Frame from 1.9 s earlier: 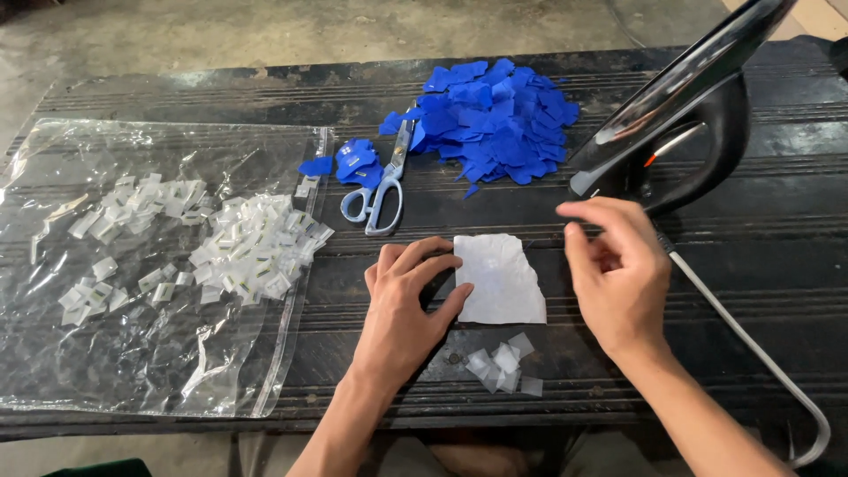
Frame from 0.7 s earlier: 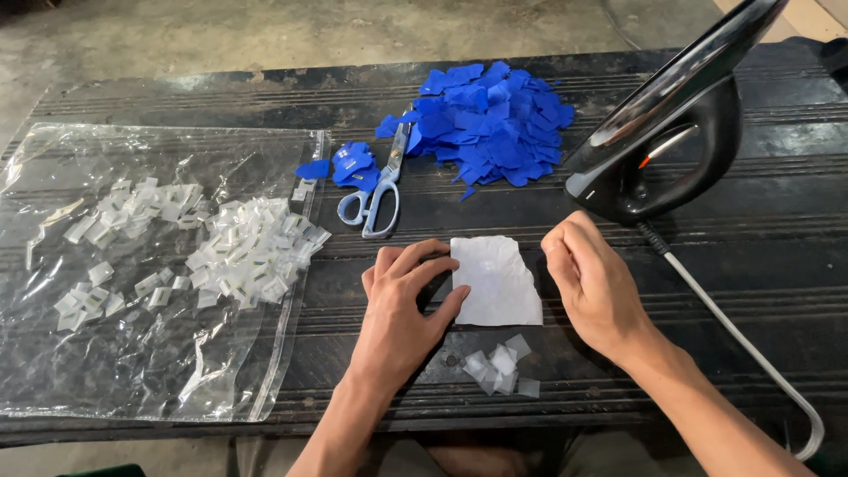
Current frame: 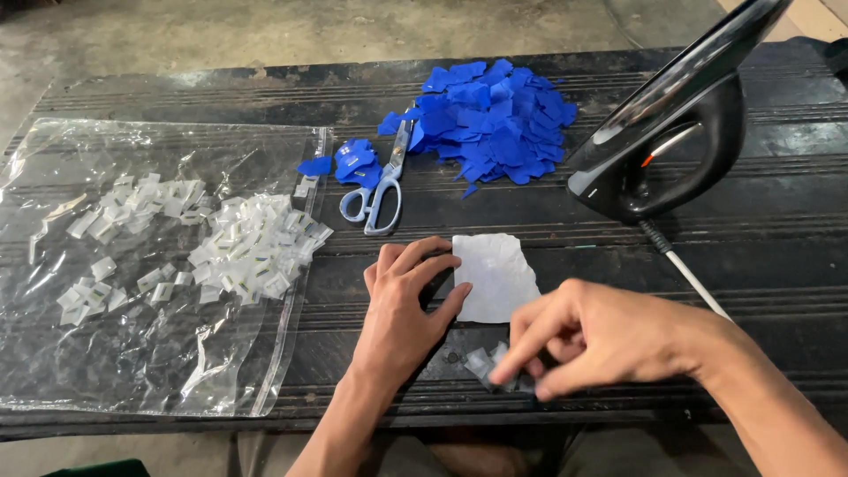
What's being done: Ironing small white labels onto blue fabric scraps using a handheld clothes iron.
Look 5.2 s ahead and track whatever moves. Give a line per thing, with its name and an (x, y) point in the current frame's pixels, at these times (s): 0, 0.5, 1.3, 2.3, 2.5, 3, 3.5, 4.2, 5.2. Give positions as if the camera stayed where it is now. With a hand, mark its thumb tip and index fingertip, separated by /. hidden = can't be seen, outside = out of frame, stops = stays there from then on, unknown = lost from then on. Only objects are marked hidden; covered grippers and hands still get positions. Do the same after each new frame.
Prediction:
black clothes iron: (673, 117) (673, 117) (673, 116) (608, 205) (604, 236) (605, 251) (606, 250) (599, 252) (605, 247)
right hand: (537, 400)/(492, 385) (545, 223)/(531, 212) (675, 141)/(692, 153) (579, 149)/(633, 181) (570, 191)/(626, 187) (569, 225)/(639, 227) (571, 222)/(638, 224) (568, 229)/(626, 226) (576, 225)/(632, 215)

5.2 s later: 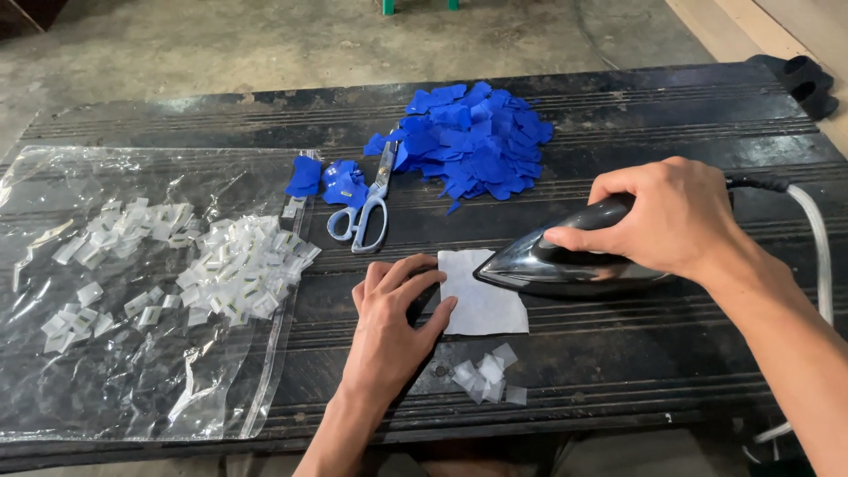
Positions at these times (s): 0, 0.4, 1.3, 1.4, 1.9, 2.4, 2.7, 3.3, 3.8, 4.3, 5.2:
black clothes iron: (580, 257) (618, 198) (636, 128) stops
white square pressing cloth: (481, 293) (481, 293) (481, 293) (481, 293) (481, 293) (484, 287) (479, 276) (472, 251) (469, 259) (412, 227) (399, 218)
left hand: (453, 303)/(447, 281) (452, 303)/(447, 280) (455, 302)/(447, 280) (455, 302)/(447, 280) (456, 304)/(447, 286) (478, 325)/(478, 303) (465, 292)/(465, 292) (449, 265)/(452, 261) (446, 278)/(453, 270) (418, 264)/(422, 250) (408, 264)/(400, 250)
right hand: (553, 237)/(606, 226) (618, 140)/(649, 156) (708, 129)/(678, 153) (707, 133)/(675, 156) (559, 242)/(571, 242) (526, 259)/(524, 254) (538, 260)/(533, 260) (504, 277)/(483, 265) (499, 284)/(481, 278) stops

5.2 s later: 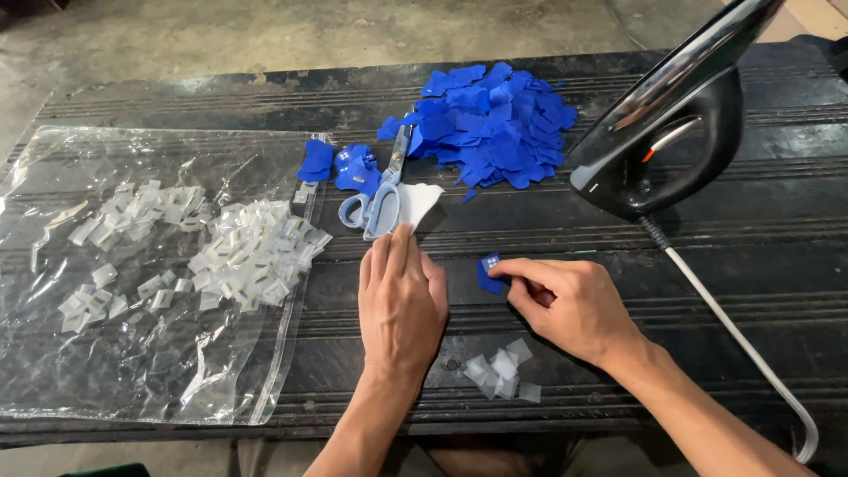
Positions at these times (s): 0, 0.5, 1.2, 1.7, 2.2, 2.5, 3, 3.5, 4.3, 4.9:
small clear backing film: (490, 262) (487, 264) (491, 262) (495, 264) (493, 259) (496, 257) (498, 256) (498, 257) (508, 254) (505, 328)
left hand: (421, 256)/(413, 241) (471, 270)/(465, 270) (491, 272)/(478, 247) (497, 271)/(487, 260) (486, 269)/(482, 253) (487, 267)/(489, 256) (486, 271)/(492, 255) (487, 274)/(496, 253) (487, 273)/(494, 253) (477, 272)/(481, 255)
right hand: (517, 278)/(494, 271) (510, 273)/(492, 263) (502, 276)/(499, 255) (502, 277)/(496, 255) (500, 271)/(501, 253) (499, 270)/(498, 256) (502, 269)/(503, 265) (502, 263)/(502, 264) (513, 256)/(505, 245) (504, 328)/(507, 320)

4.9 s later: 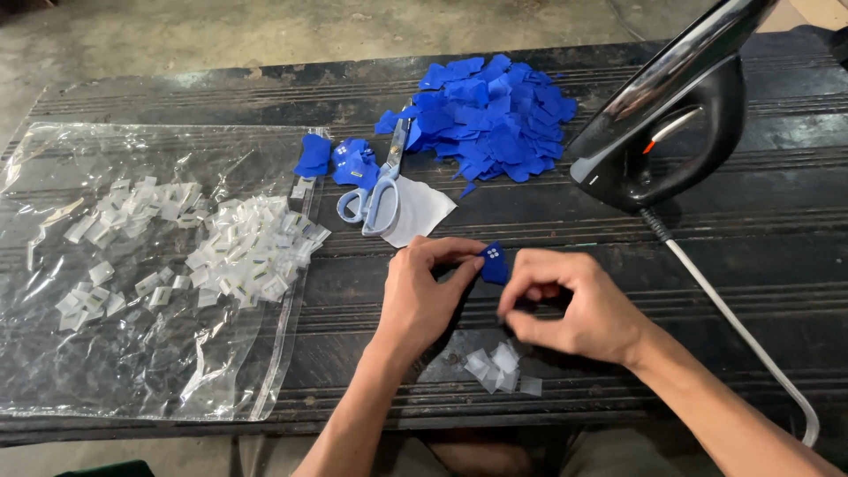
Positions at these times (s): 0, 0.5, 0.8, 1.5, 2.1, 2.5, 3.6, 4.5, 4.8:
blue fabric scrap with white logo: (494, 264) (495, 267) (494, 263) (361, 148) (351, 145) stops
small clear backing film: (505, 322) (497, 358) hidden hidden hidden hidden hidden hidden hidden
left hand: (477, 266)/(481, 249) (476, 268)/(483, 252) (478, 261)/(482, 247) (351, 153)/(352, 147) (363, 178)/(373, 173) (357, 184)/(367, 175) (361, 192)/(371, 184) (522, 201)/(516, 172) (527, 198)/(508, 172)
right hand: (503, 322)/(506, 314) (499, 366)/(491, 352) (518, 294)/(511, 303) (539, 270)/(524, 294) stops

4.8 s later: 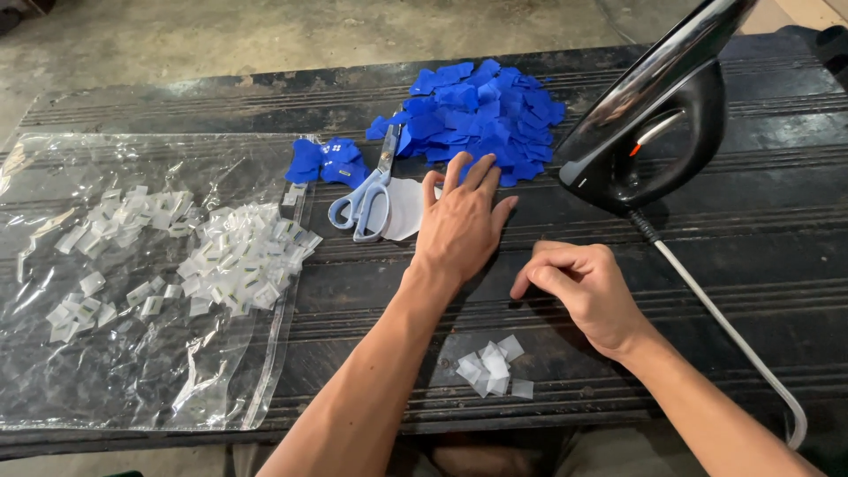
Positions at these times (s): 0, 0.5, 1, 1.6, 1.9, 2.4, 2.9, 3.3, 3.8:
plain blue fabric scrap: (494, 166) (498, 191) (505, 240) (489, 276) (484, 274) (484, 275) (486, 275) stops
small translucent white label: hidden hidden hidden hidden hidden hidden (312, 241) (306, 224) (483, 254)
left hand: (515, 201)/(497, 175) (483, 206)/(476, 184) (475, 241)/(471, 241) (480, 267)/(482, 257) (472, 278)/(464, 242) (466, 263)/(467, 248) (313, 251)/(309, 240) (303, 229)/(306, 223) (474, 262)/(476, 247)
right hand: (525, 270)/(515, 297) (528, 240)/(509, 240) (519, 254)/(523, 246) (494, 269)/(489, 244) (494, 271)/(492, 254) (494, 270)/(493, 263) (503, 265)/(494, 265) (505, 265)/(494, 262) (492, 273)/(493, 242)

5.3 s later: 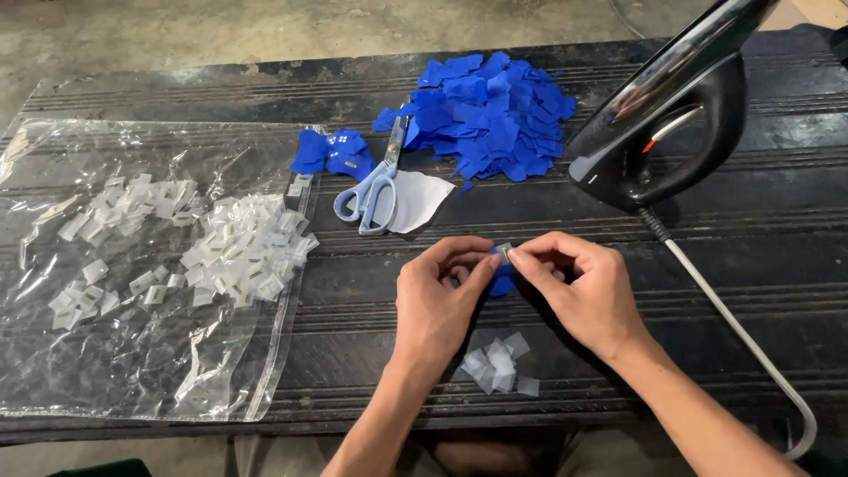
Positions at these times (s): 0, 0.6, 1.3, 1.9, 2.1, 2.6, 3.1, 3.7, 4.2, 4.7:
small translucent white label: (505, 253) (495, 258) (504, 262) (492, 272) stops
left hand: (496, 259)/(492, 248) (482, 261)/(488, 250) (489, 286)/(485, 262) stops
right hand: (514, 257)/(514, 255) (497, 274)/(499, 257) (509, 275)/(507, 260) (502, 282)/(494, 267) (501, 282)/(496, 260) (502, 281)/(498, 254) (499, 283)/(493, 254) (501, 284)/(495, 255) (503, 285)/(496, 254) (507, 288)/(501, 249)

